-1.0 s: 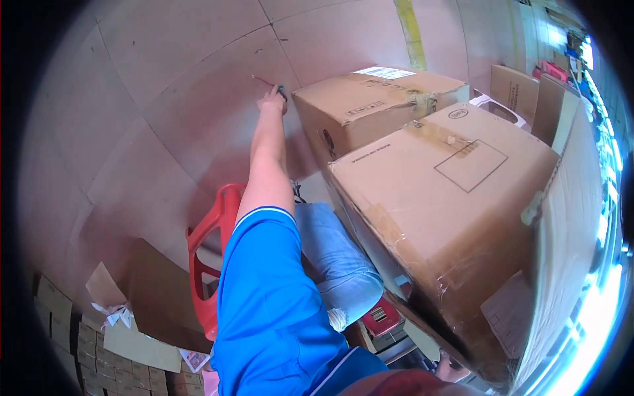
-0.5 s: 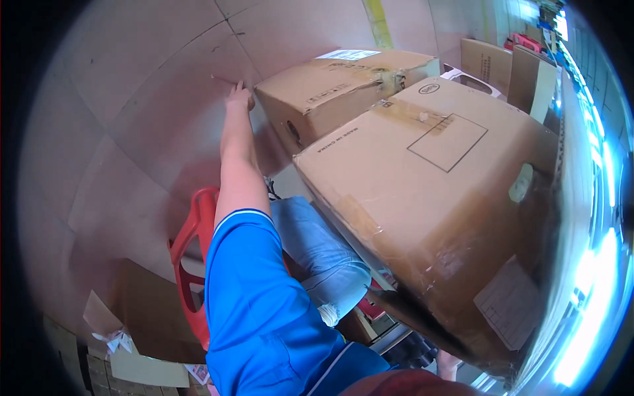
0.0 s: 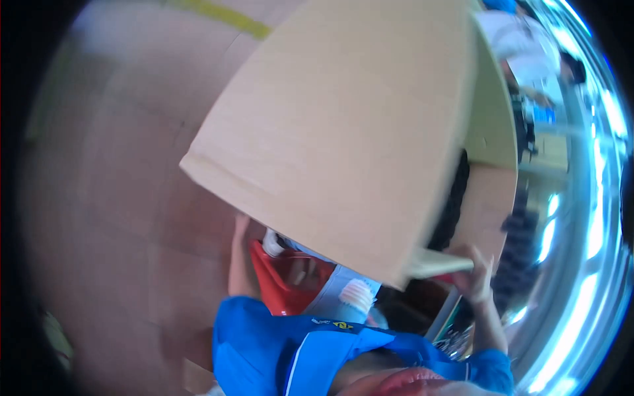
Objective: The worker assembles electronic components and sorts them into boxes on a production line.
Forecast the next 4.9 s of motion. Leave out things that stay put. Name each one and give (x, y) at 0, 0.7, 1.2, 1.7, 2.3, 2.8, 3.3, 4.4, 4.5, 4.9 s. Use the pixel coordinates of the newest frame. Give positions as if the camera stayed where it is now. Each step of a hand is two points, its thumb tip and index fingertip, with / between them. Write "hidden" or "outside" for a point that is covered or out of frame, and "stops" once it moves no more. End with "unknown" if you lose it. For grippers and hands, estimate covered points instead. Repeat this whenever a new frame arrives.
black wired component with green circuit board: (262, 206) (388, 336) (395, 351) outside (456, 389) outside hidden (461, 393) (462, 394) (468, 386)
black cylindrical plastic housing: hidden hidden hidden hidden (489, 319) (489, 319) (489, 319) (475, 357) (470, 359) (464, 358)
red plastic stool: (290, 278) hidden hidden (362, 312) hidden hidden hidden hidden hidden hidden
left hand: (254, 207)/(252, 200) (379, 311)/(391, 323) (401, 325)/(393, 322) (365, 310)/(358, 304) (423, 331)/(415, 340) (467, 373)/(473, 371) (508, 371)/(521, 365) (469, 359)/(477, 361) (462, 362)/(473, 364) (457, 362)/(472, 356)
right hand: (450, 264)/(450, 255) (388, 343)/(408, 336) (404, 370)/(412, 367) outside (457, 387)/(456, 383) outside outside (462, 391)/(464, 388) (463, 391)/(466, 389) (468, 383)/(472, 381)

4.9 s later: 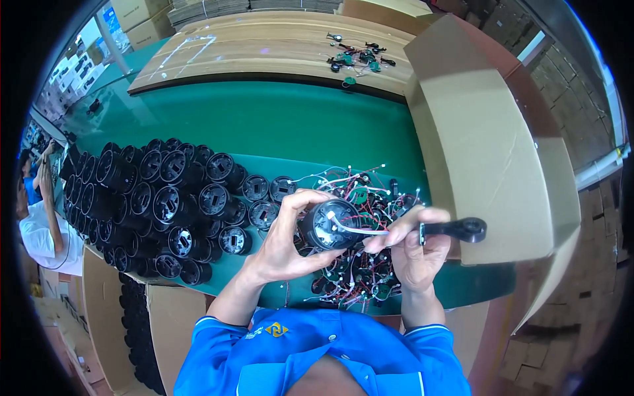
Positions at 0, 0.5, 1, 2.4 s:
black wired component with green circuit board: (436, 231) (396, 232) (379, 225) (341, 251)
black cylindrical plastic housing: (328, 225) (312, 218) (323, 249) (318, 276)
left hand: (336, 251)/(324, 196) (317, 240)/(312, 192) (321, 269)/(327, 209) (322, 315)/(331, 240)
right hand: (413, 240)/(426, 200) (374, 239)/(366, 211) (371, 232)/(355, 224) (332, 266)/(331, 250)

